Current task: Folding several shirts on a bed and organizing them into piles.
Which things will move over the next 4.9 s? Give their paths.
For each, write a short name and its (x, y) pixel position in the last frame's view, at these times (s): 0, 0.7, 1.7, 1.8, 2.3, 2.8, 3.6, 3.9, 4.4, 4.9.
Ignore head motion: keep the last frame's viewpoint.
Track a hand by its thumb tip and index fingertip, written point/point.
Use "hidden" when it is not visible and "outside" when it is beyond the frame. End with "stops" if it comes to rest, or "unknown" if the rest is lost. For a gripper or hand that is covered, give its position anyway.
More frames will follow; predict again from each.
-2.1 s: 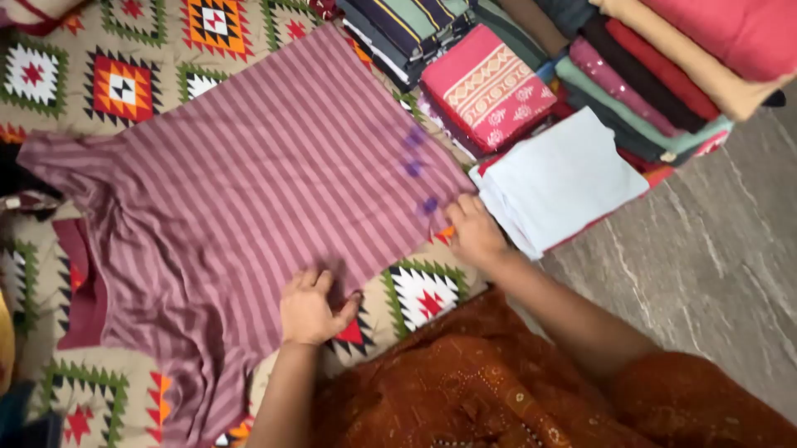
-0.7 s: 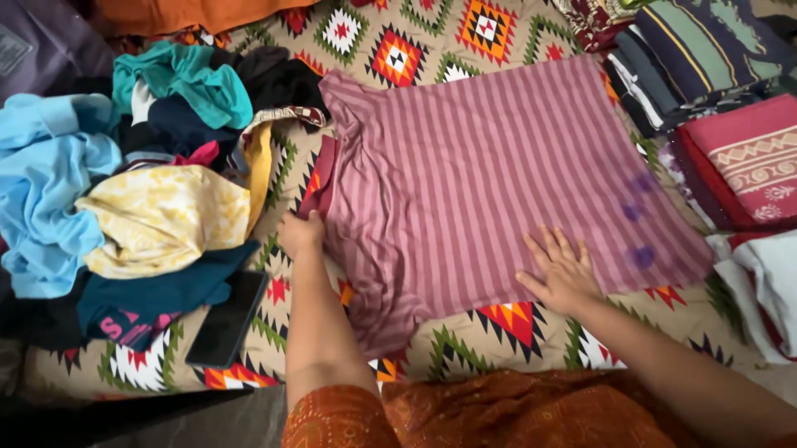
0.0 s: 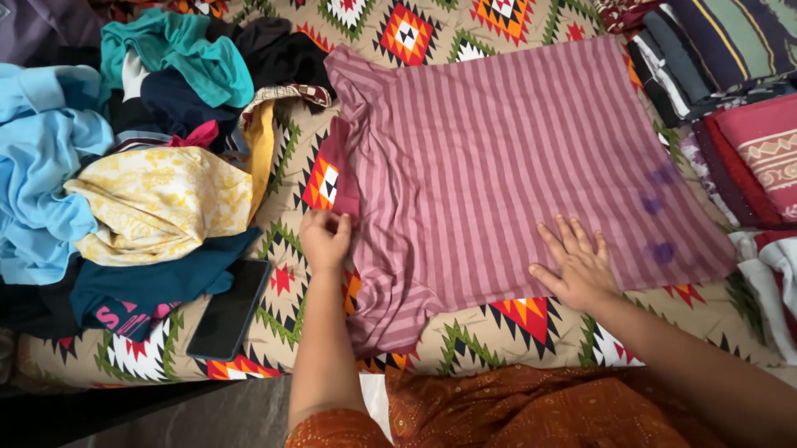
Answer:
pink striped polo shirt: (504, 184) (496, 205) (495, 219) (495, 219) (489, 218) (479, 247) (473, 250) stops
black garment: (286, 60) (286, 60) (290, 72) (265, 64) (280, 85) stops
patterned cloth with yellow border: (264, 115) (264, 115) (256, 113) (209, 112) (269, 148) stops
left hand: (347, 216)/(337, 219) (305, 211)/(291, 222) (300, 93)/(263, 69) (237, 77)/(197, 63) (370, 96)/(346, 101) (372, 122)/(358, 136) (373, 112)/(364, 72) (339, 134)/(323, 124) (338, 128)/(329, 125) (328, 137)/(328, 105)
right hand: (532, 268)/(543, 224) (513, 265)/(530, 229) (460, 132)/(466, 129) (460, 135)/(466, 127) (465, 128)/(466, 122) (426, 116)/(433, 116) (409, 130)/(421, 92) (420, 136)/(425, 123) (402, 127)/(402, 119) (401, 141)/(404, 113)

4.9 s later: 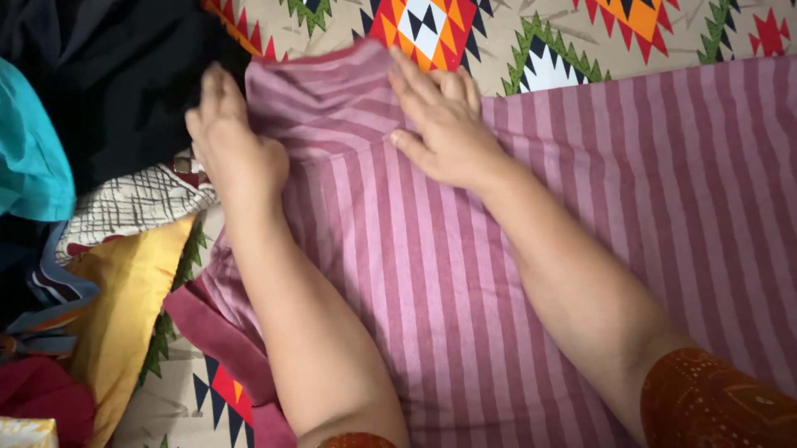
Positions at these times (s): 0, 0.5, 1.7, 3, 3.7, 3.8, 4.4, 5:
pink striped polo shirt: (517, 324) (514, 318) (520, 286) (493, 259) (433, 218) (456, 218) (489, 246) (502, 226)
left hand: (244, 144)/(224, 69) (264, 122)/(281, 81) (396, 84)/(362, 39) (206, 170)/(173, 160) (282, 337)/(232, 313) (279, 337)/(231, 317) (253, 316)/(243, 312) (217, 291)/(211, 306)
right hand: (392, 137)/(392, 73) (396, 126)/(377, 93) (459, 136)/(478, 97) (649, 58)/outside (616, 277)/(664, 219) (643, 302)/(706, 246) (636, 318)/(670, 263) (601, 326)/(648, 265)

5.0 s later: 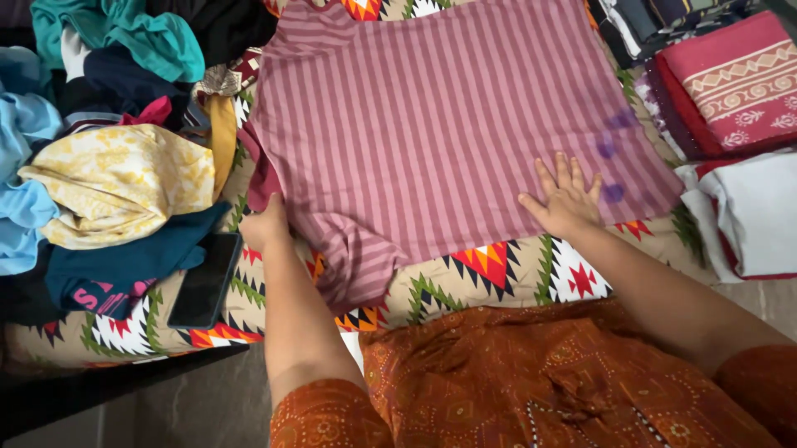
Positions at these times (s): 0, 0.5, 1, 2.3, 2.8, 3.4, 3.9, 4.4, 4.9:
pink striped polo shirt: (448, 137) (438, 142) (434, 133) (419, 104) (418, 90) (410, 99) (415, 97) (413, 118) (425, 151)
left hand: (274, 198)/(264, 219) (244, 222)/(237, 229) (272, 220)/(264, 224) (221, 147)/(227, 159) (280, 203)/(271, 203) (243, 201)/(240, 207) (250, 204)/(252, 205) (247, 222)/(233, 236) (259, 252)/(243, 259)
right hand: (520, 197)/(540, 158) (521, 197)/(541, 156) (523, 192)/(542, 153) (621, 90)/(635, 59) (609, 107)/(616, 100) (617, 106)/(619, 101) (620, 100)/(627, 99) (644, 112)/(653, 106) (639, 143)/(653, 120)

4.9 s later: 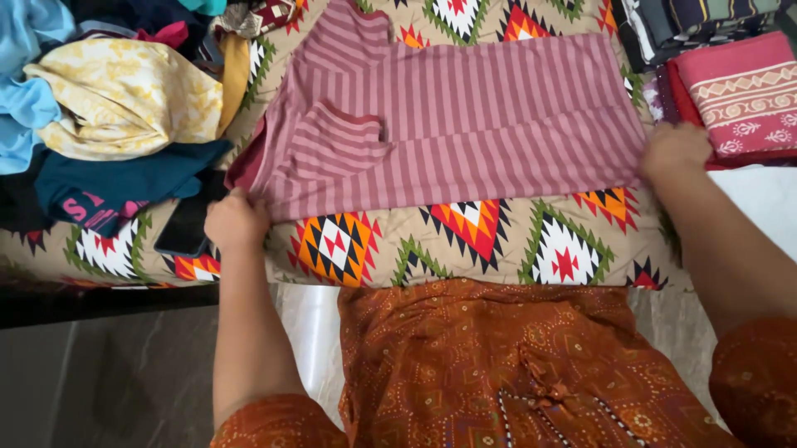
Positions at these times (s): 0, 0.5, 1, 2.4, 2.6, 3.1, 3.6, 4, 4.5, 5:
left hand: (261, 200)/(245, 204) (267, 190)/(274, 164) (301, 188)/(291, 173) (314, 185)/(308, 173) (307, 176)/(297, 173) (362, 192)/(340, 166) (364, 170)/(366, 145) (379, 155)/(371, 142) (429, 188)/(420, 160) (395, 117)/(388, 123)
right hand: (648, 153)/(666, 132) (564, 171)/(600, 145) (416, 128)/(417, 121) (377, 192)/(375, 177) (377, 206)/(376, 185) (459, 184)/(466, 151) (579, 139)/(581, 106) (587, 138)/(616, 110) (576, 161)/(610, 144) (582, 90)/(592, 87)

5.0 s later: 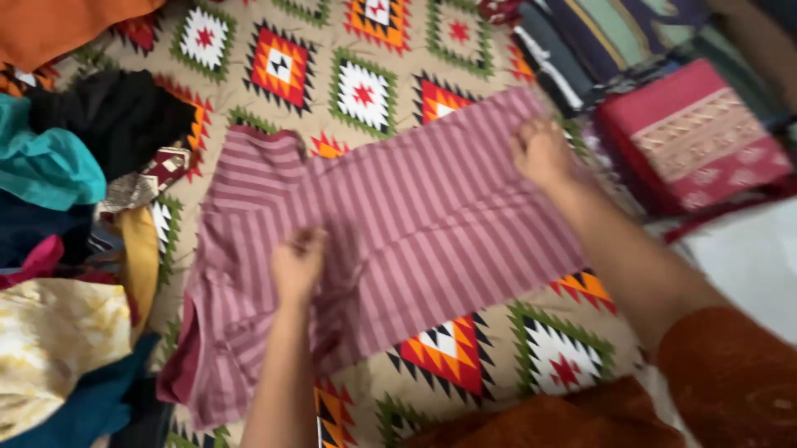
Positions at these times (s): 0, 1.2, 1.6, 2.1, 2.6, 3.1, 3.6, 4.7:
pink striped polo shirt: (380, 243) (372, 287) (375, 284) (373, 280) (380, 271) (368, 278) stops
left hand: (325, 235)/(321, 239) (256, 364)/(240, 351) (247, 355)/(237, 350) (313, 334)/(297, 316) (391, 300)/(391, 291) (406, 264)/(389, 236) (425, 267)/(387, 234) (411, 271)/(356, 246)
right hand: (511, 142)/(520, 136) (570, 208)/(569, 201) (576, 208)/(574, 202) (563, 226)/(559, 206) (561, 216)/(564, 211) (398, 263)/(395, 234) (526, 182)/(540, 151) (505, 174)/(522, 153)

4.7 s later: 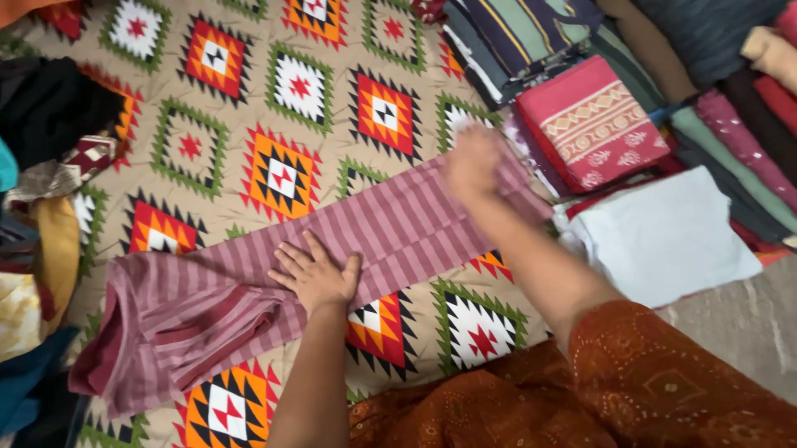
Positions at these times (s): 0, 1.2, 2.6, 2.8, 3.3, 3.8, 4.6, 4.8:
pink striped polo shirt: (318, 261) (360, 236) (362, 235) (362, 235) (371, 232) (369, 231) (324, 235) (322, 235)
left hand: (357, 252)/(301, 230) (218, 338)/(189, 331) (178, 278)/(154, 250) (176, 277)/(150, 248) (181, 314)/(202, 297) (189, 299)/(188, 298) (328, 293)/(291, 260) (337, 311)/(294, 264)
right hand: (447, 158)/(463, 137) (280, 295)/(280, 266) (299, 326)/(295, 315) (302, 323)/(295, 314) (271, 255)/(267, 248) (302, 257)/(279, 233) (501, 166)/(529, 148) (507, 172)/(529, 162)

